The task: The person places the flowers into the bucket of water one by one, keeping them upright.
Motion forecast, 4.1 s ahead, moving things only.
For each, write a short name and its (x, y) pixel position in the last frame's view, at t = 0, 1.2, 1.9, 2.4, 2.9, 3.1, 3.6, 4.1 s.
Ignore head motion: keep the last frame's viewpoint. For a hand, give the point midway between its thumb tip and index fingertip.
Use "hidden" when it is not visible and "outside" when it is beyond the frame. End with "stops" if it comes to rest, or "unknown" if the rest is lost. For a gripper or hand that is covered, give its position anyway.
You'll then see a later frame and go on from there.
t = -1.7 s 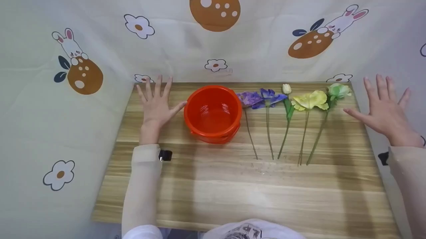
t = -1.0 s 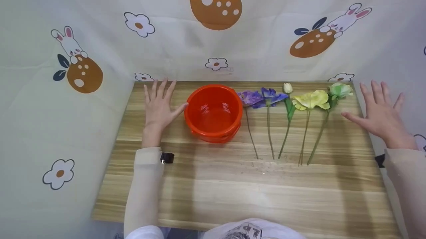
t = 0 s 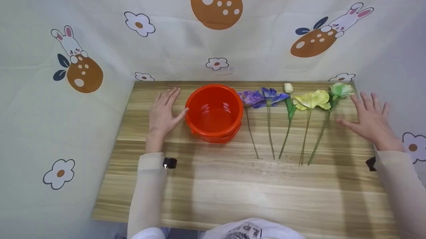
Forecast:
left hand: (181, 100) (186, 110) stops
right hand: (342, 108) (338, 116) (332, 119) (330, 121) (327, 120) (327, 120) (327, 122) (323, 122)

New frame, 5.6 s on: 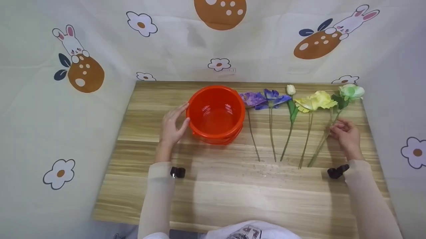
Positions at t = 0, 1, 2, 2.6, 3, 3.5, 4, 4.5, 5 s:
pale green rose with leafy stem: (350, 93) (358, 86) (356, 78) (350, 81) (346, 78) (343, 75) (341, 68) (338, 59) (338, 50)
right hand: (331, 125) (337, 121) (334, 118) (329, 120) (326, 119) (321, 117) (316, 112) (311, 106) (307, 101)

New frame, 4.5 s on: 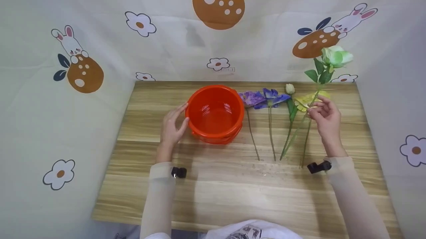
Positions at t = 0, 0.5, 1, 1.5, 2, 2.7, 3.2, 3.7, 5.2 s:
pale green rose with leafy stem: (336, 58) (336, 49) (334, 39) (326, 28) (318, 16) (303, 12) (302, 14) (275, 26) (225, 45)
right hand: (310, 105) (306, 100) (302, 96) (292, 89) (283, 83) (268, 79) (257, 77) (242, 85) (214, 97)

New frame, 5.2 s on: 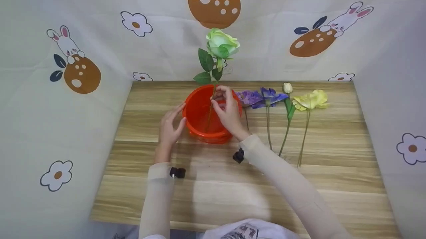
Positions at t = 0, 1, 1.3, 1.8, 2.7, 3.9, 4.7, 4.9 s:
pale green rose with leafy stem: (222, 44) (195, 46) (191, 48) (186, 55) (187, 53) (195, 52) stops
right hand: (211, 96) (199, 99) (197, 99) (198, 103) (200, 104) (203, 103) stops

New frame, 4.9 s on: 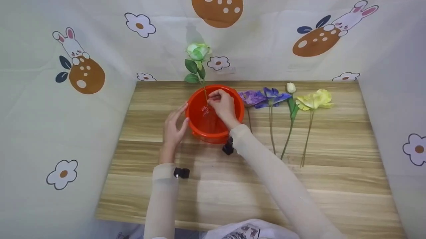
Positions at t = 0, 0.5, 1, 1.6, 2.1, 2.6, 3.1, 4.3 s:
right hand: (207, 100) (209, 99) (211, 98) (222, 93) (238, 89) (258, 87) (274, 89) (308, 111)

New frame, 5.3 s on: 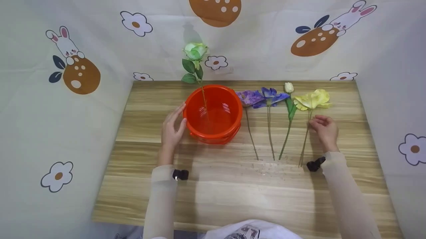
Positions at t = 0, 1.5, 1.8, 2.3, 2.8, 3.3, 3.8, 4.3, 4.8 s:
yellow flower with thin stem: (311, 100) (305, 101) (309, 101) (315, 98) (321, 95) (324, 92) (327, 87) (327, 79) (325, 68)
right hand: (310, 121) (305, 124) (305, 123) (309, 122) (310, 119) (310, 116) (312, 112) (312, 103) (308, 95)

